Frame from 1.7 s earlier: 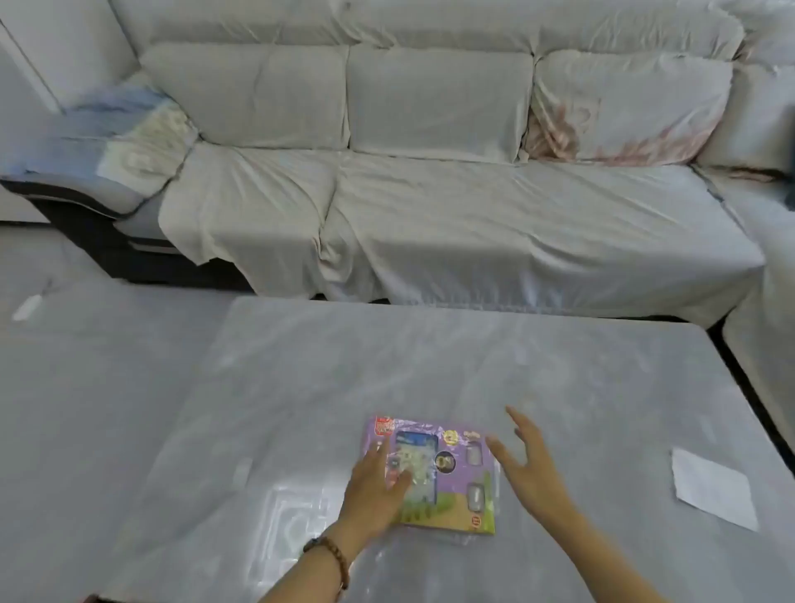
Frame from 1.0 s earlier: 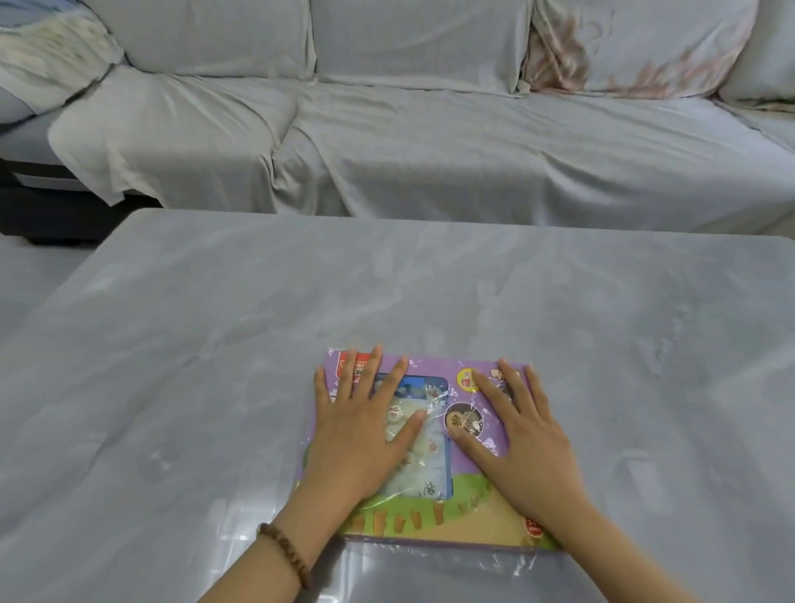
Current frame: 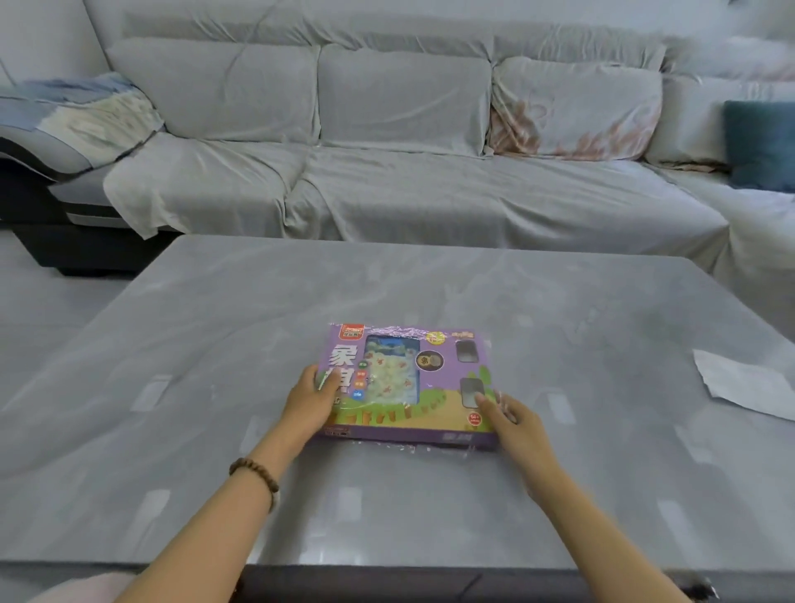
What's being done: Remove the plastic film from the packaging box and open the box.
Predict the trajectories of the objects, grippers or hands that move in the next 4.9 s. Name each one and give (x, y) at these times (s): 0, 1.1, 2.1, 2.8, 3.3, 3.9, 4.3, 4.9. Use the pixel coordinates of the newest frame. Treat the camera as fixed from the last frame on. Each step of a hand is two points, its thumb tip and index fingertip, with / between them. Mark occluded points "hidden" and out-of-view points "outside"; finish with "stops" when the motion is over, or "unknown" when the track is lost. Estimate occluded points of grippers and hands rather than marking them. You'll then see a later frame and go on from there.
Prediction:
purple chess packaging box: (407, 383) (426, 415) (390, 396) (390, 396) (390, 396) (396, 407) stops
clear plastic film: (407, 387) (333, 355) (406, 201) (699, 374) (692, 399) (725, 397) stops
blue chess tray with clear lid: (393, 370) (409, 405) (380, 385) (380, 385) (380, 385) (408, 374) (388, 394) (380, 389)
left hand: (335, 368)/(333, 368) (261, 309)/(269, 306) (393, 143)/(418, 116) (616, 271)/(612, 278) (624, 329)/(614, 326) (440, 372)/(419, 343) (375, 402)/(351, 363) (362, 398)/(342, 362)
right hand: (476, 396)/(474, 405) (502, 416)/(502, 403) (452, 192)/(456, 170) (742, 324)/(748, 310) (744, 365)/(756, 359) (512, 416)/(505, 409) (467, 415)/(479, 420) (455, 403)/(469, 415)

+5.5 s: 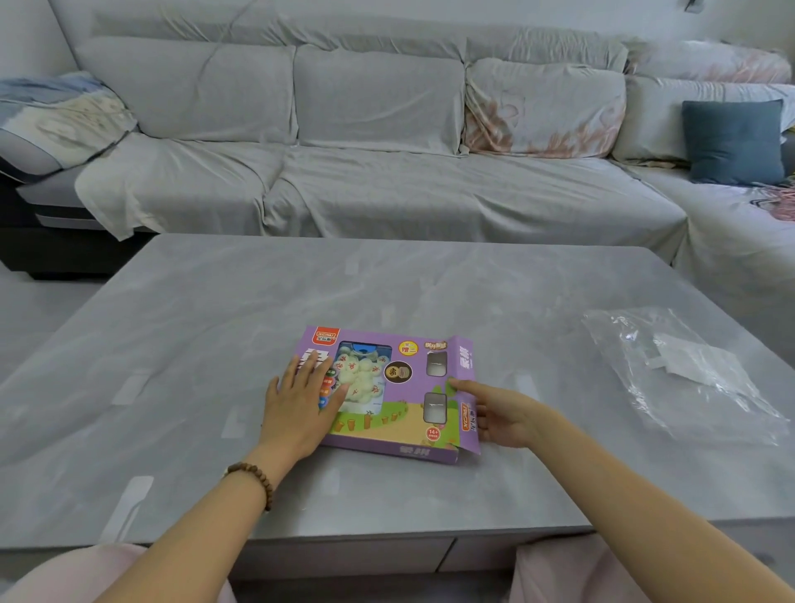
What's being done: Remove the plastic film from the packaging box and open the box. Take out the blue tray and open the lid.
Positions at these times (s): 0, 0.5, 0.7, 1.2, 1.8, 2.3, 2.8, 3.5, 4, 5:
purple chess packaging box: (380, 392) (389, 385) (390, 385) (335, 372) (310, 369) (408, 256) (529, 276) stops
blue chess tray with clear lid: (361, 379) (494, 385) (497, 379) (484, 377) (484, 376) (484, 376) (484, 376) (485, 372) (466, 394) (466, 380)
clear plastic packaging insert: hidden (519, 390) (525, 373) (508, 381) (513, 386) (513, 386) (513, 386) (501, 392) (479, 410) (502, 416)
linked metal clips: hidden hidden hidden (443, 360) (435, 357) (435, 357) hidden hidden hidden (429, 413)
white chessboard paper with red grid: hidden (497, 382) (499, 371) (523, 367) (520, 375) (520, 375) (520, 375) (524, 370) (513, 406) (510, 371)
left hand: (343, 385)/(325, 352) (364, 379)/(337, 347) (442, 422)/(419, 362) (386, 419)/(370, 355) (243, 362)/(222, 368) (329, 255)/(326, 248) (482, 306)/(461, 293) (494, 359)/(463, 319) (450, 377)/(420, 341) (449, 376)/(423, 361)
right hand: (444, 388)/(446, 399) (521, 382)/(537, 384) (507, 390)/(492, 366) (523, 394)/(512, 365) (360, 379)/(387, 366) (470, 270)/(480, 264) (579, 281)/(585, 280) (517, 346)/(514, 329) (452, 352)/(462, 348) (548, 411)/(555, 423)

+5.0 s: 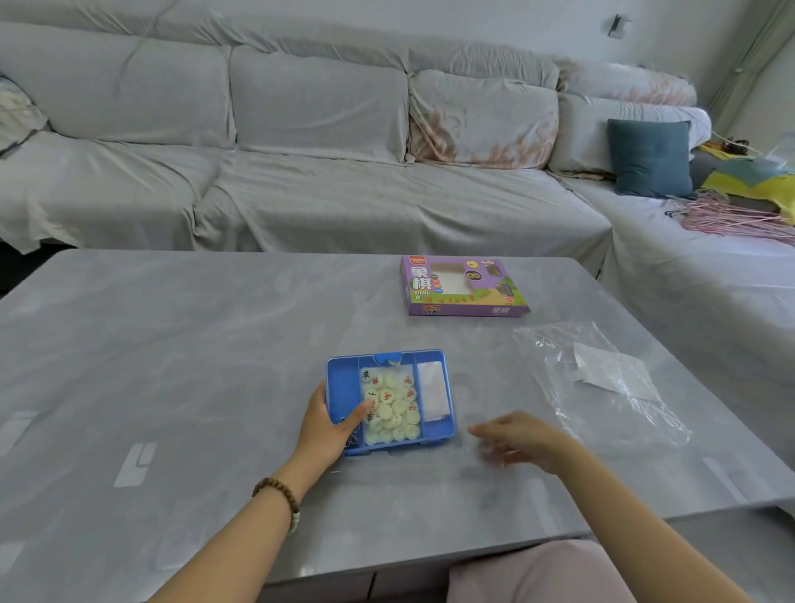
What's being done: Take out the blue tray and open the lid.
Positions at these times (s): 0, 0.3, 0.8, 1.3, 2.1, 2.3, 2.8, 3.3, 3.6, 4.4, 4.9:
blue chess tray with clear lid: (391, 402) (381, 339) (367, 266) (385, 290) (347, 408) (315, 440) (291, 474) (295, 472) (294, 471) (295, 470) (297, 462)
clear plastic packaging insert: (429, 435) (428, 373) (468, 275) (459, 278) stops
linked metal clips: (352, 439) (361, 381) (363, 299) (380, 316) (290, 423) (249, 438) hidden hidden hidden hidden hidden
white chessboard paper with red grid: (434, 390) (416, 316) (391, 239) (410, 265) (394, 411) (356, 460) (294, 519) (297, 518) (296, 517) (296, 517) (297, 509)
left hand: (371, 400)/(348, 384) (346, 339)/(346, 354) (341, 270)/(344, 280) (361, 290)/(369, 299) (312, 380)/(323, 393) (289, 393)/(286, 406) (288, 409)/(288, 390) (287, 421)/(285, 389) (288, 422)/(284, 389) (289, 423)/(285, 390) (304, 417)/(287, 389)
right hand: (467, 430)/(477, 440) (482, 367)/(480, 358) (524, 282)/(525, 281) (503, 282)/(513, 288) (380, 365)/(379, 358) (349, 413)/(349, 406) (321, 444)/(338, 464) (328, 452)/(338, 463) (321, 449)/(335, 464) (326, 445)/(335, 466) (344, 442)/(340, 464)

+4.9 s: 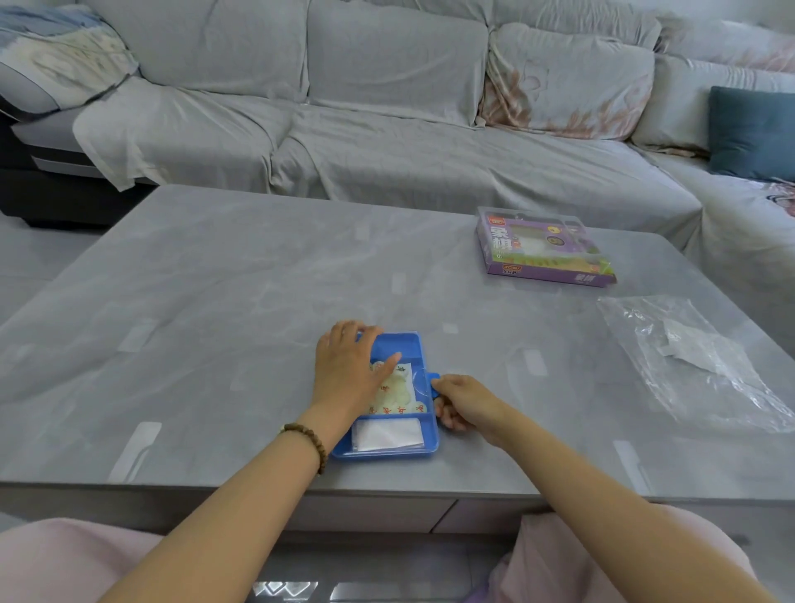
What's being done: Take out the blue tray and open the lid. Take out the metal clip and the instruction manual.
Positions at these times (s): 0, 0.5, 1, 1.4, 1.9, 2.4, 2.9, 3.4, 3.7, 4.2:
blue chess tray with clear lid: (384, 394) (382, 381) (388, 371) stops
linked metal clips: hidden (365, 332) (365, 332) (365, 332) (365, 329) (358, 323) (444, 296) (506, 290) stops
white chessboard paper with red grid: (388, 434) (386, 419) (385, 405) stops
left hand: (401, 350)/(381, 324) (439, 410)/(393, 338) (286, 309)/(289, 300) (273, 349)/(247, 332) (334, 343)/(327, 322) (331, 342)/(327, 320) (376, 301)/(383, 291) (441, 296)/(449, 291) (431, 288)/(440, 283) (354, 313)/(357, 297)
right hand: (433, 380)/(431, 398) (431, 374)/(432, 391) (438, 358)/(438, 368) (409, 364)/(408, 357) (372, 333)/(374, 333) (350, 327)/(354, 331) (437, 285)/(436, 288) (506, 284)/(506, 282) (507, 287)/(508, 282) (387, 317)/(379, 323)

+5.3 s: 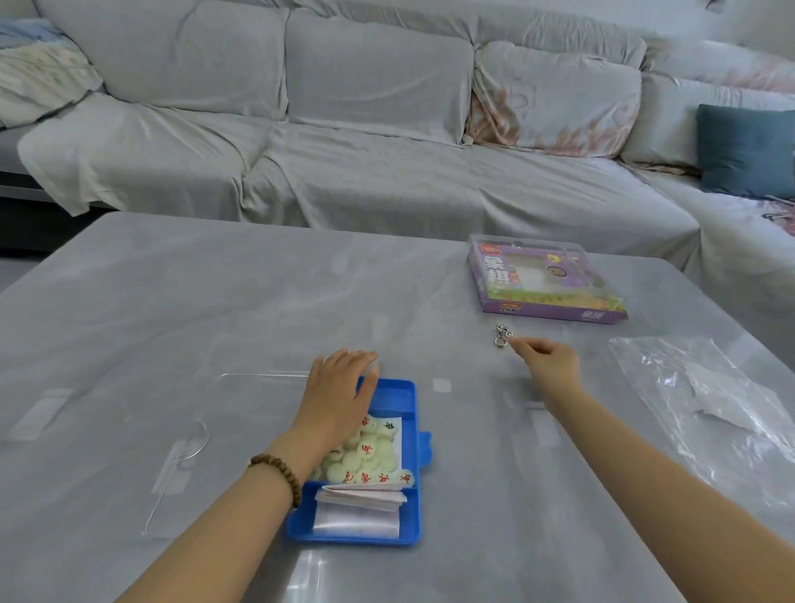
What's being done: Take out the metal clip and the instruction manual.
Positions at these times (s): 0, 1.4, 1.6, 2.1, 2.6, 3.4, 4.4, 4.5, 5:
blue chess tray with clear lid: (360, 460) (360, 460) (303, 423) (176, 388) (168, 390) stops
white chessboard paper with red grid: (358, 512) (367, 476) (359, 418) (272, 399) (289, 427) (350, 412) (327, 450) (324, 433) (326, 446)
left hand: (373, 365)/(376, 347) (320, 455)/(334, 407) (268, 437)/(278, 393) (145, 383)/(144, 358) (221, 371)/(264, 421) (292, 373)/(323, 375) (340, 429)/(325, 392) (366, 477)/(355, 429) (320, 455)/(300, 487)
right hand: (507, 338)/(508, 341) (391, 452)/(390, 458) (390, 402)/(385, 411) (299, 385)/(300, 392) (346, 367)/(327, 368) (414, 357)/(393, 366) (389, 459)/(383, 469) (391, 453)/(387, 465) (402, 435)/(406, 457)

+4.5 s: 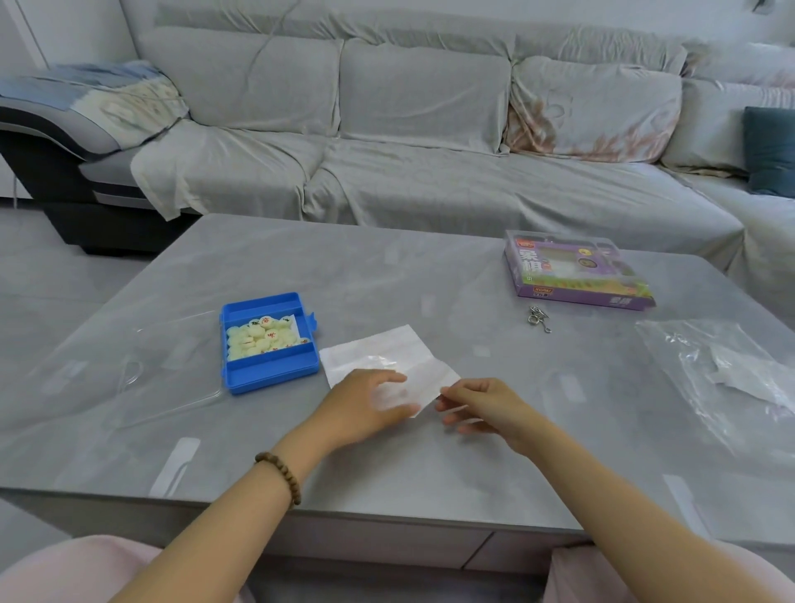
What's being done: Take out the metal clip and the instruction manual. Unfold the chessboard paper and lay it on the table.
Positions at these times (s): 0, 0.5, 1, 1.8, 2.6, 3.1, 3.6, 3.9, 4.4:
white chessboard paper with red grid: (388, 370) (389, 380) (415, 386) (384, 335) (429, 266) (415, 367) (421, 367) (415, 354) (416, 351)
left hand: (420, 402)/(409, 373) (384, 386)/(370, 407) (404, 273)/(403, 285) (388, 187)/(387, 235) (354, 193)/(348, 205) (337, 259)/(330, 271) (414, 340)/(399, 311) (411, 332)/(396, 301) (355, 327)/(334, 291)
right hand: (439, 389)/(435, 399) (447, 379)/(450, 396) (391, 327)/(399, 292) (381, 275)/(388, 257) (485, 214)/(472, 222) (499, 298)/(502, 317) (480, 310)/(494, 291) (428, 334)/(432, 310) (406, 334)/(406, 311)

